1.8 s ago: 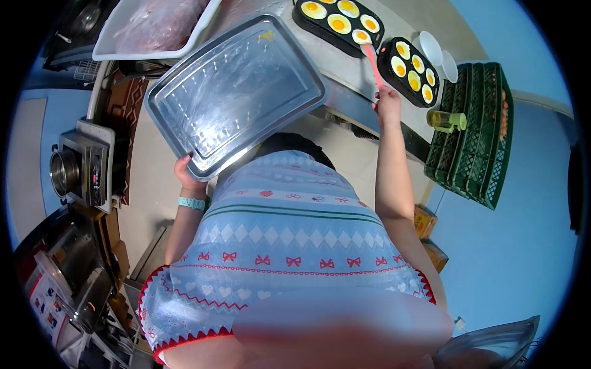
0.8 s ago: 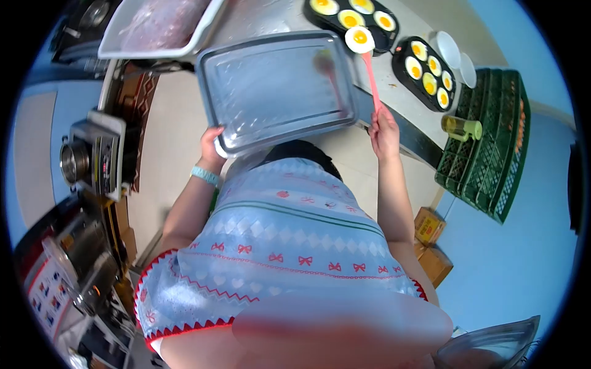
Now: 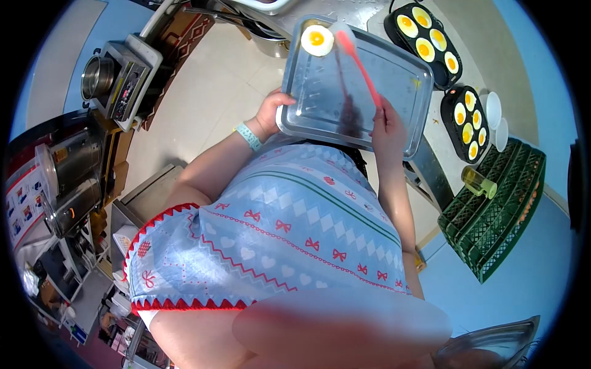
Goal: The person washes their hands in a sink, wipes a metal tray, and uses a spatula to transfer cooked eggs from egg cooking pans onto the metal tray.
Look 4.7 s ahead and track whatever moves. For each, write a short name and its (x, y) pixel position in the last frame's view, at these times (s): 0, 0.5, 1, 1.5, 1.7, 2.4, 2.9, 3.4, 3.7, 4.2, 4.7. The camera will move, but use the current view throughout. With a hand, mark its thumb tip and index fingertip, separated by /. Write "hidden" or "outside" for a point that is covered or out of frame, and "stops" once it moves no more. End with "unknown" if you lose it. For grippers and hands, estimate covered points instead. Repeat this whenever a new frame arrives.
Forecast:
rectangular metal tray: (356, 87) (355, 92) (387, 115) (393, 139) stops
pink silicone spatula: (361, 67) (453, 148) (452, 209) (459, 212) (458, 211) (458, 207) (459, 205) (459, 204) (458, 202) (458, 206) (482, 198)
round fried egg: (317, 40) (301, 37) (337, 54) (342, 100) (335, 108) (330, 113) (327, 116) (333, 121) (326, 118) (327, 114) (330, 112)
left hand: (290, 99)/(307, 95) (272, 99)/(290, 98) (315, 122)/(326, 115) (332, 172)/(338, 160) (330, 180)/(335, 168) (328, 186)/(333, 172) (325, 186)/(330, 173) (331, 190)/(339, 179) (328, 188)/(333, 175) stops
right hand: (379, 108)/(379, 96) (431, 189)/(433, 177) (434, 226)/(433, 221) (446, 229)/(445, 226) (446, 228)/(445, 224) (447, 225)/(446, 222) (448, 224)/(447, 221) (448, 223)/(447, 220) (447, 222)/(446, 219) (448, 226)/(446, 222) (473, 219)/(476, 215)

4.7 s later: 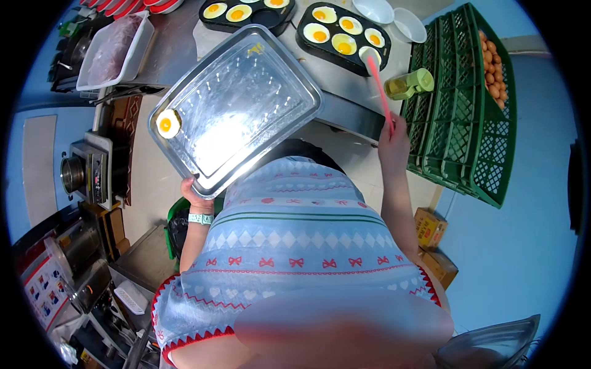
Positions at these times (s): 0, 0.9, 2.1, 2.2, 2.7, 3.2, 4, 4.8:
rectangular metal tray: (235, 110) (211, 99) (206, 98) (205, 99) (206, 98) (206, 95) (213, 90) (217, 87)
pink silicone spatula: (380, 89) (371, 35) (368, 19) (364, 19) (370, 34) (356, 34) (379, 77) (369, 112)
round fried egg: (167, 124) (148, 108) (144, 106) (144, 107) (146, 106) (145, 102) (149, 95) (154, 84)
left hand: (191, 178)/(198, 167) (163, 162)/(173, 156) (157, 159)/(167, 154) (157, 159)/(167, 154) (157, 159)/(167, 152) (157, 155)/(165, 149) (155, 149)/(167, 136) (155, 139)/(167, 132)
right hand: (390, 123)/(392, 116) (380, 49)/(383, 47) (391, 38)/(389, 30) (390, 37)/(387, 30) (386, 38)/(386, 42) (376, 42)/(370, 46) (374, 117)/(372, 112) (361, 146)/(359, 141)

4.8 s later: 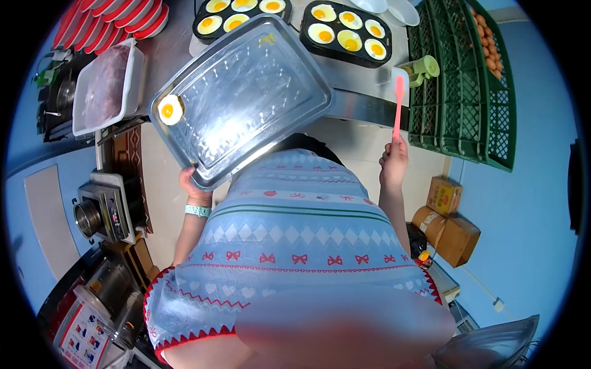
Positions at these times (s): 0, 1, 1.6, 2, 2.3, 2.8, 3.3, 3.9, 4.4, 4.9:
rectangular metal tray: (241, 100) (238, 102) (235, 102) (234, 102) (230, 108) (231, 108) (231, 108) (230, 109) (232, 107) (236, 101)
pink silicone spatula: (398, 108) (390, 108) (397, 100) (393, 31) (393, 25) (400, 28) (404, 37) (396, 17) (436, 46) (416, 93)
round fried egg: (170, 110) (167, 114) (166, 115) (164, 117) (163, 127) (163, 130) (165, 130) (165, 131) (163, 130) (166, 114)
left hand: (188, 168)/(198, 156) (188, 170)/(198, 153) (187, 171)/(198, 154) (187, 173)/(198, 157) (191, 181)/(199, 165) (193, 183)/(200, 167) (195, 182)/(202, 173) (195, 183)/(202, 174) (196, 182)/(203, 168) (188, 171)/(199, 157)
right hand: (396, 139)/(392, 134) (388, 138)/(385, 133) (397, 129)/(400, 120) (417, 54)/(410, 42) (419, 41)/(410, 30) (419, 32)/(416, 31) (426, 41)/(420, 44) (410, 12)/(397, 14) (441, 60)/(427, 55) (420, 120)/(419, 114)

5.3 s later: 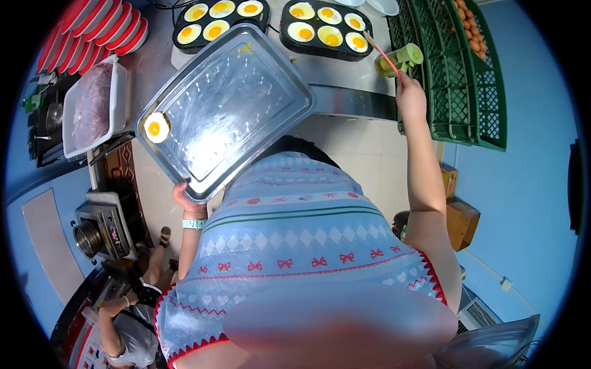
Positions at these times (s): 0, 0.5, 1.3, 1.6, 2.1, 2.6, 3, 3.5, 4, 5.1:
pink silicone spatula: (383, 54) (386, 53) (373, 46) (380, 57) (336, 36) (339, 31) (344, 37) (334, 41) (351, 19) (344, 15)
round fried egg: (156, 127) (155, 134) (155, 131) (155, 132) (154, 132) (154, 141) (153, 140) (154, 141) (152, 138) (153, 148)
left hand: (181, 182)/(192, 167) (185, 188)/(194, 174) (182, 184)/(191, 166) (183, 186)/(192, 174) (184, 186)/(191, 171) (187, 191)/(193, 174) (186, 191)/(191, 175) (187, 191)/(192, 174) (184, 189)/(191, 173) (191, 195)/(194, 177)
right hand: (401, 81)/(401, 72) (401, 70)/(401, 66) (384, 57)/(372, 52) (394, 81)/(382, 76) (358, 59)/(354, 48) (360, 50)/(354, 39) (363, 52)/(358, 42) (354, 49)/(348, 55) (371, 38)/(364, 39) (364, 19)/(361, 24)

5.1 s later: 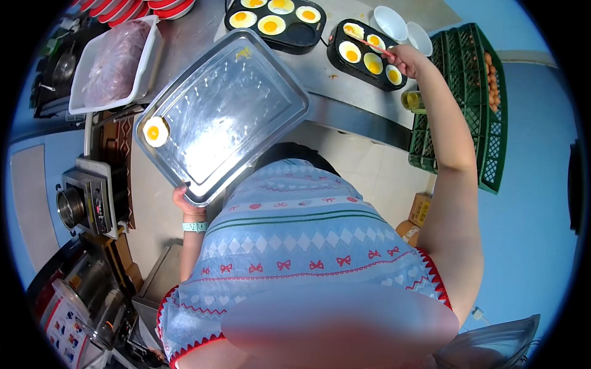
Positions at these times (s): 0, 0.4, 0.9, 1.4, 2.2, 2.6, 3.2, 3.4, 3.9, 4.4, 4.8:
rectangular metal tray: (223, 115) (220, 117) (227, 111) (229, 114) (233, 112) (223, 111) (207, 88) (202, 90) (193, 96) stops
pink silicone spatula: (370, 44) (372, 31) (422, 135) (445, 160) (402, 54) (370, 42) (355, 56) (334, 67) (310, 15) (315, 10) (322, 17)
round fried egg: (155, 131) (154, 134) (156, 121) (160, 132) (176, 156) (165, 150) (145, 104) (143, 101) (139, 106) (137, 115) (140, 112)
left hand: (182, 188)/(189, 170) (183, 189)/(188, 173) (177, 182)/(185, 162) (183, 187)/(191, 171) (220, 197)/(221, 178) (210, 193)/(211, 174) (166, 157)/(174, 138) (158, 154)/(168, 134) (152, 156)/(164, 140) (155, 163)/(163, 148) (157, 161)/(166, 144)
right hand: (389, 52)/(384, 57) (386, 42)/(374, 37) (398, 173)/(392, 166) (411, 173)/(401, 172) (400, 91)/(397, 87) (377, 73)/(375, 71) (353, 90)/(348, 91) (338, 101)/(338, 100) (325, 31)/(325, 24) (330, 23)/(329, 19) (336, 24)/(338, 29)

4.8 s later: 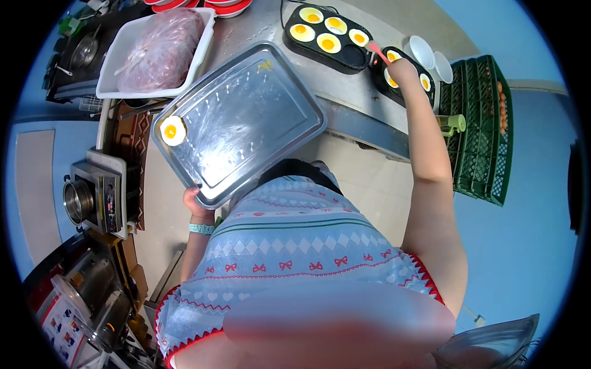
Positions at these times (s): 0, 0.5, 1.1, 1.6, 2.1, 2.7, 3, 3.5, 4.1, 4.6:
rectangular metal tray: (238, 123) (243, 123) (251, 124) (264, 116) (266, 120) (268, 123) (269, 124) (273, 127) (282, 128) (304, 124)
pink silicone spatula: (380, 54) (368, 56) (369, 63) (366, 75) (296, 113) (283, 111) (300, 102) (270, 140) (299, 135) (438, 160)
round fried egg: (173, 130) (175, 130) (184, 130) (201, 110) (212, 107) (213, 110) (213, 108) (216, 107) (222, 108) (236, 101)
round fried egg: (358, 38) (358, 38) (370, 42) (364, 44) (261, 89) (233, 105) (237, 102) (243, 103) (252, 101) (274, 92)
left hand: (194, 189)/(202, 169) (199, 190)/(206, 171) (206, 190)/(214, 172) (216, 169)/(224, 156) (220, 167)/(234, 155) (221, 170)/(234, 154) (221, 170)/(234, 153) (225, 172)/(237, 155) (228, 170)/(242, 163) (238, 173)/(249, 151)
right hand: (394, 66)/(394, 70) (373, 66)/(370, 68) (369, 76)/(365, 76) (369, 93)/(365, 91) (321, 135)/(313, 135) (313, 133)/(309, 130) (326, 134)/(325, 127) (301, 165)/(298, 157) (332, 170)/(329, 160) (427, 185)/(425, 178)

